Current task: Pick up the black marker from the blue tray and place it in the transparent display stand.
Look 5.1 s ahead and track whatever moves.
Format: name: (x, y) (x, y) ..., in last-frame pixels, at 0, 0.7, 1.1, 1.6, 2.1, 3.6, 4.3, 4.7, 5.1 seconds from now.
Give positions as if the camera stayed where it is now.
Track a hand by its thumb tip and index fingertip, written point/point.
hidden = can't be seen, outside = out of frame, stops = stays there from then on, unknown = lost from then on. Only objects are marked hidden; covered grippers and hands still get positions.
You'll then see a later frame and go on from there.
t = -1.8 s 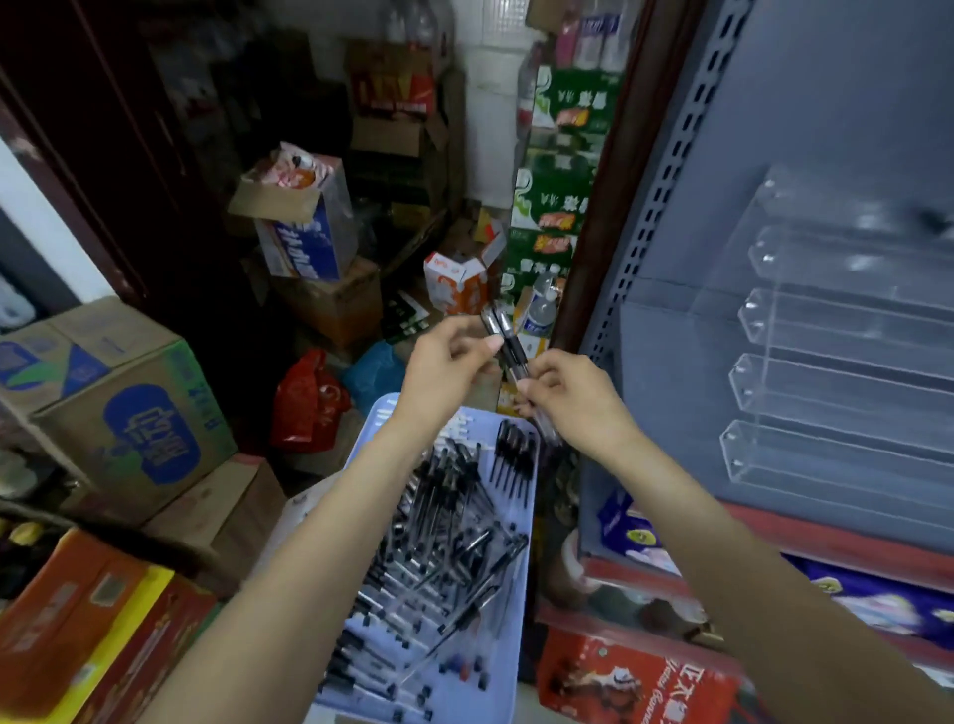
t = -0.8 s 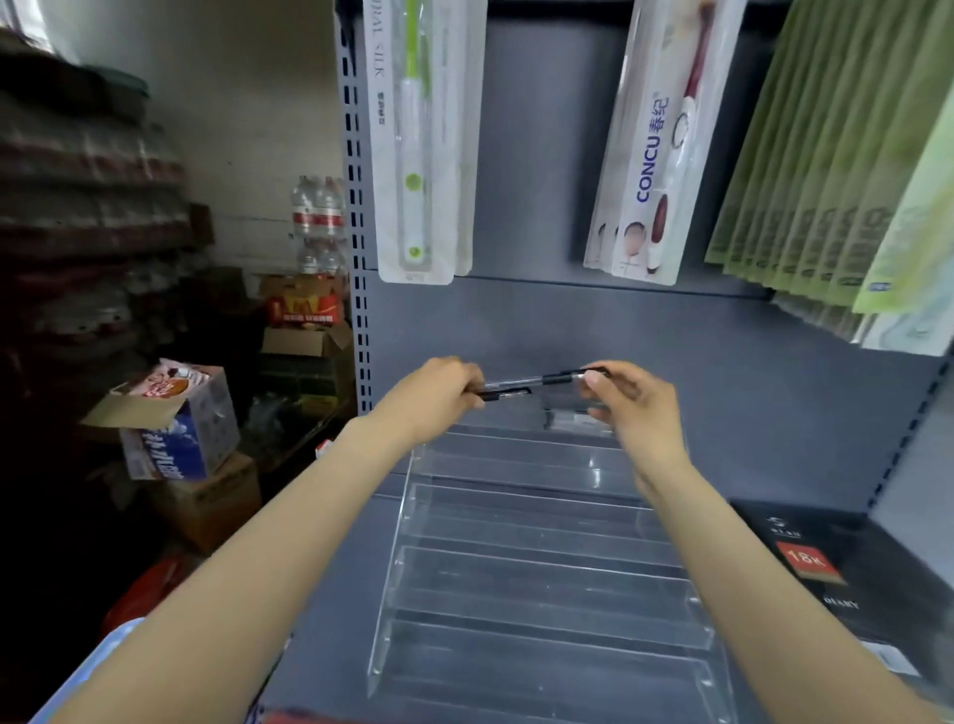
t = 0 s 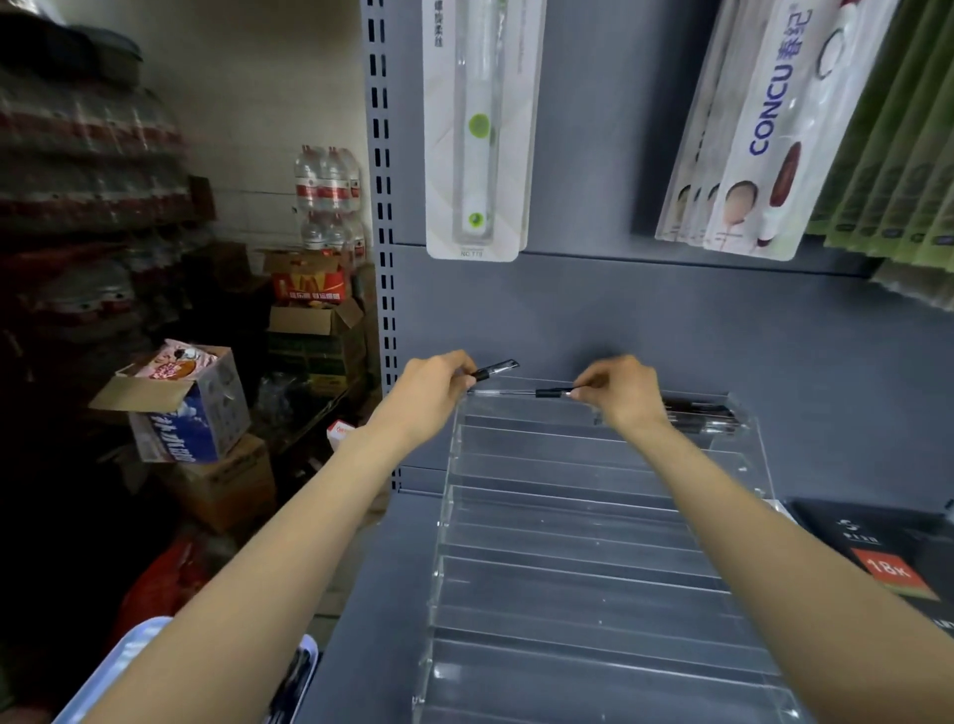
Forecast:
black-capped clear pen: (474, 376) (533, 375) (550, 391) (527, 398) hidden hidden hidden hidden hidden
black-capped clear pen: hidden hidden hidden hidden hidden hidden (182, 656) (286, 499) (516, 429)
black-capped clear pen: hidden hidden hidden hidden hidden hidden (154, 629) (289, 511) (499, 402)
left hand: (468, 370)/(470, 374) (532, 373)/(535, 373) (469, 390)/(453, 387) (466, 389)/(460, 392) (451, 439)/(452, 422) outside (143, 691)/(169, 687) (261, 563)/(276, 576) (458, 421)/(467, 409)
right hand: (573, 391)/(575, 390) (569, 375)/(562, 361) (597, 382)/(593, 382) (570, 400)/(569, 393) (498, 433)/(493, 427) outside (147, 651)/(173, 630) (277, 519)/(282, 509) (536, 429)/(534, 426)

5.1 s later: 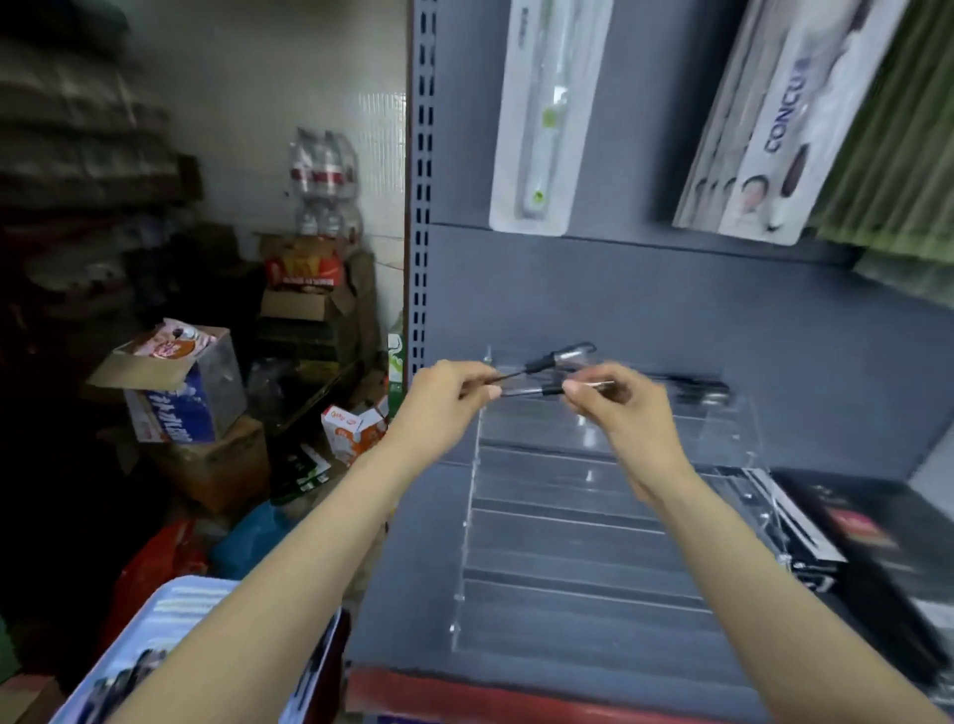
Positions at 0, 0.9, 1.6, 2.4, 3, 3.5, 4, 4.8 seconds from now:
black-capped clear pen: (550, 390) (545, 370) (557, 369) hidden hidden hidden hidden hidden
black-capped clear pen: (532, 367) (519, 331) (563, 336) (548, 373) (551, 374) (553, 375) hidden hidden
left hand: (497, 383)/(502, 374) (491, 353)/(493, 360) (510, 345)/(499, 314) (498, 374)/(485, 363) (488, 381)/(489, 351) (472, 392)/(485, 352) (462, 383)/(466, 375) (152, 691)/(175, 653)
right hand: (567, 390)/(569, 386) (581, 366)/(579, 364) (600, 339)/(592, 328) (585, 364)/(577, 368) (580, 372)/(571, 377) (586, 380)/(577, 380) (510, 388)/(492, 385) (245, 702)/(258, 690)

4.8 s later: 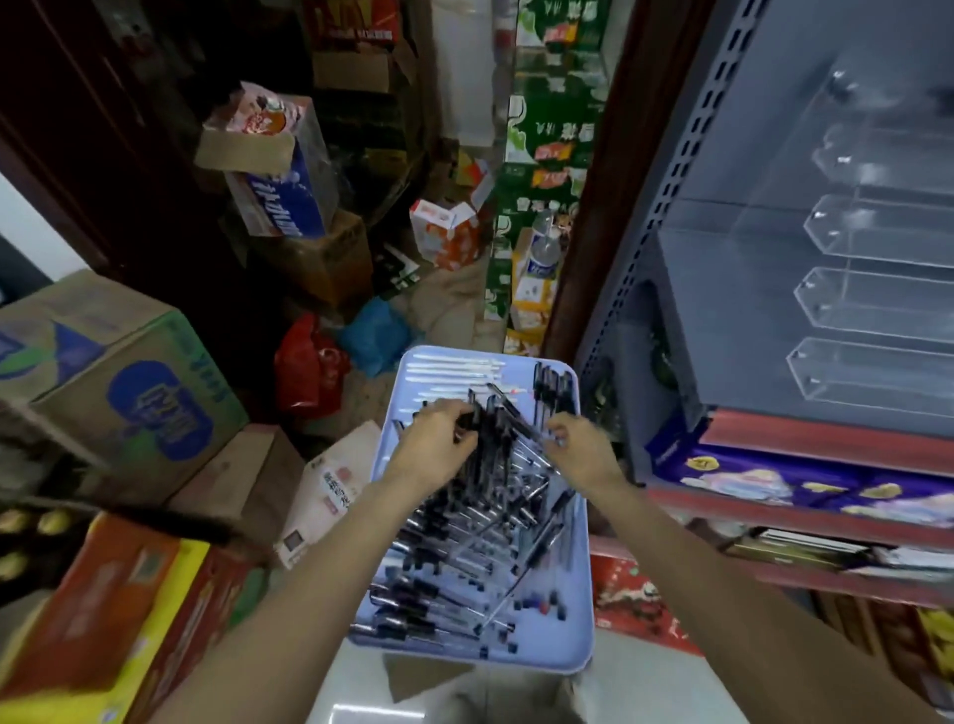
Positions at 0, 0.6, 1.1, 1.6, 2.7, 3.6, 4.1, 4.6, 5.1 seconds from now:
black-capped clear pen: hidden (534, 428) (547, 374) (774, 195) (929, 71) outside outside hidden hidden
black-capped clear pen: hidden hidden (527, 341) (804, 197) (920, 32) outside outside (931, 83) hidden
left hand: (474, 429)/(470, 403) (475, 451)/(474, 411) (533, 370)/(533, 367) (801, 202)/(766, 220) (903, 49)/(871, 79) (913, 62)/outside (883, 92)/(862, 71) (879, 90)/(856, 69) (850, 113)/(842, 96)
right hand: (547, 440)/(544, 432) (551, 438)/(553, 441) (546, 389)/(551, 395) (865, 150)/(866, 112) outside outside outside outside (949, 87)/(943, 86)

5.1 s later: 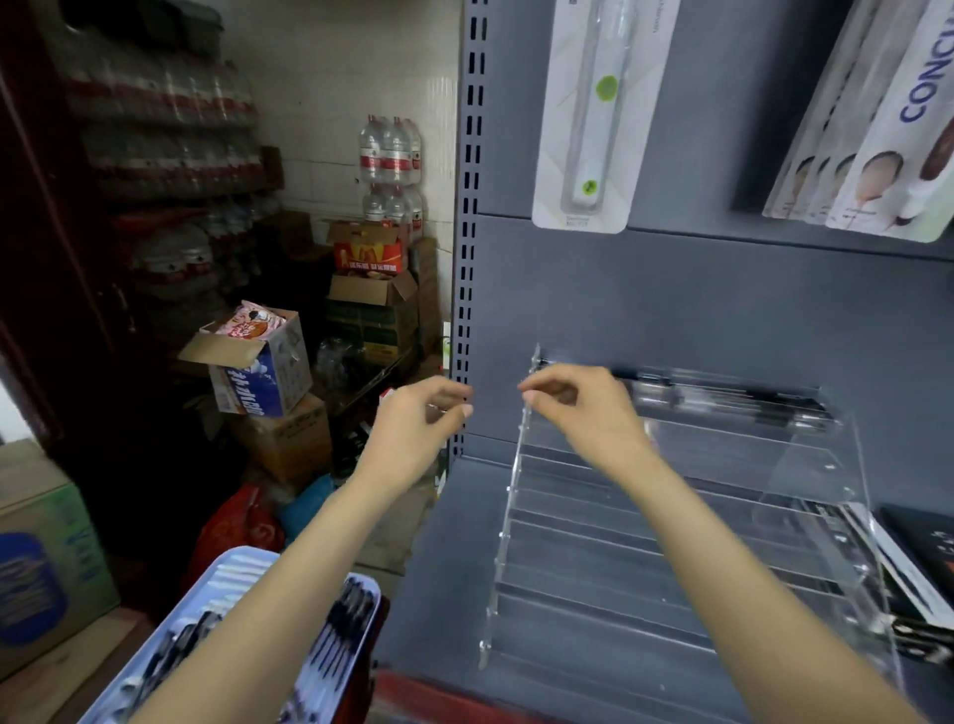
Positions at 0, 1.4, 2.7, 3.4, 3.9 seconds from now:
black-capped clear pen: hidden (346, 630) (311, 555) (496, 385) (627, 358)
black-capped clear pen: hidden hidden (264, 543) (420, 376) (522, 367)
left hand: (469, 402)/(474, 387) (248, 652)/(272, 607) (271, 538)/(255, 547) (445, 390)/(449, 389) (542, 383)/(525, 396)
right hand: (525, 393)/(514, 393) (328, 640)/(345, 653) (297, 548)/(301, 564) (537, 373)/(534, 379) (671, 351)/(672, 350)

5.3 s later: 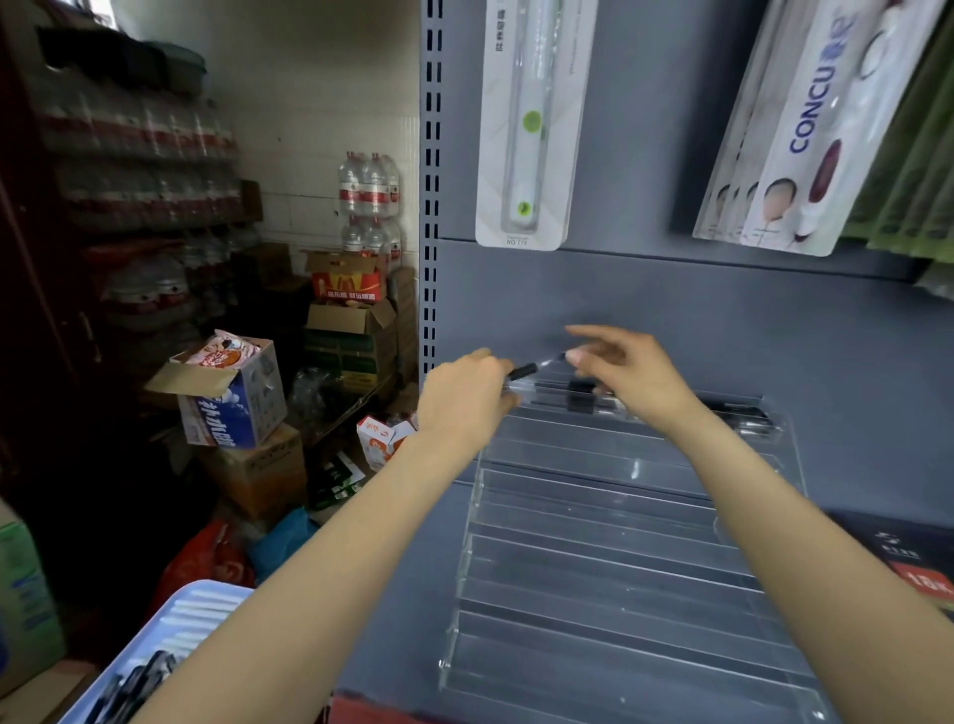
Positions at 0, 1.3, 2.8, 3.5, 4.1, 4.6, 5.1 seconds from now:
black-capped clear pen: (516, 375) (560, 385) hidden hidden hidden hidden hidden
black-capped clear pen: hidden hidden hidden (210, 715) (245, 571) (546, 441) (558, 431)
black-capped clear pen: hidden hidden hidden hidden (219, 579) (405, 448) (481, 425)
left hand: (520, 379)/(507, 363) (501, 407)/(487, 387) (149, 700)/(181, 658) (146, 723)/(180, 678) (218, 607)/(213, 610) (403, 462)/(402, 471) (471, 430)/(467, 441)
right hand: (571, 354)/(562, 336) (595, 378)/(610, 401) outside/(229, 677) (193, 709)/outside (240, 560)/(251, 537) (582, 436)/(570, 438) (586, 429)/(582, 419)

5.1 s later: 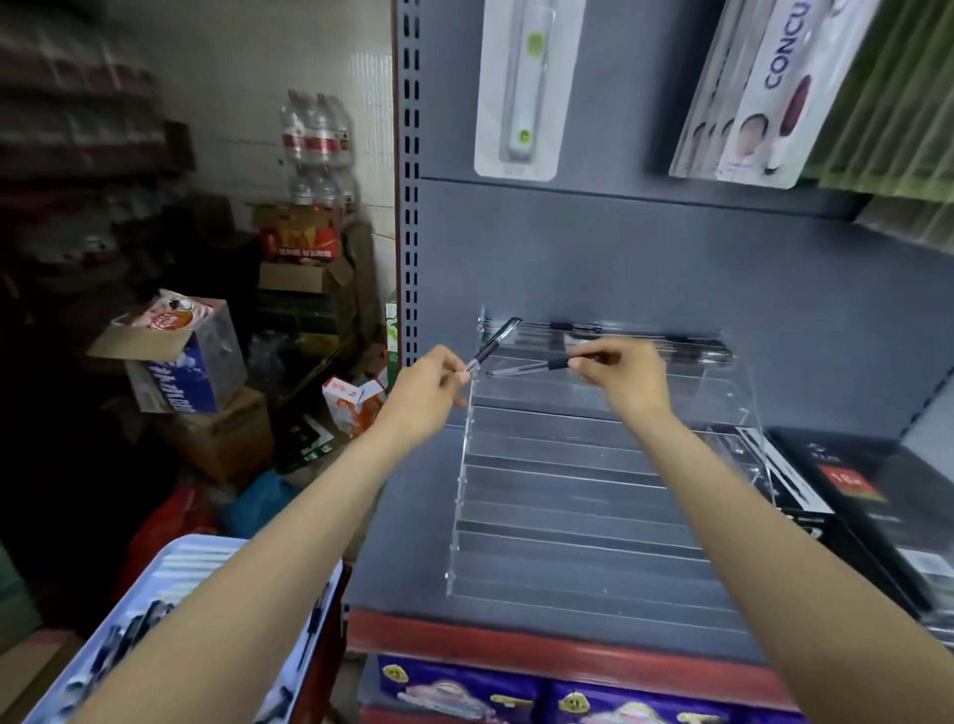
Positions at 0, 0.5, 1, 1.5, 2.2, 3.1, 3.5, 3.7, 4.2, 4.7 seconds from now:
black-capped clear pen: (477, 360) (482, 351) (505, 349) (564, 367) (541, 378) (503, 383) hidden hidden hidden hidden
black-capped clear pen: hidden hidden hidden hidden hidden hidden hidden hidden (235, 629) (218, 524)
black-capped clear pen: hidden hidden hidden hidden hidden hidden hidden hidden (176, 634) (200, 529)
left hand: (464, 367)/(461, 378) (464, 361)/(464, 370) (479, 356)/(479, 359) (489, 380)/(479, 352) (489, 377)/(479, 352) (235, 493)/(245, 489) (162, 639)/(185, 610) (161, 652)/(185, 626) (168, 658)/(186, 622) (203, 509)/(205, 538)
right hand: (570, 362)/(566, 354) (572, 377)/(572, 379) (560, 353)/(560, 323) (613, 362)/(608, 354) (581, 389)/(577, 388) (281, 507)/(272, 499) (227, 643)/(251, 611) (217, 645)/(241, 627) (244, 628)/(245, 621) (201, 526)/(227, 514)

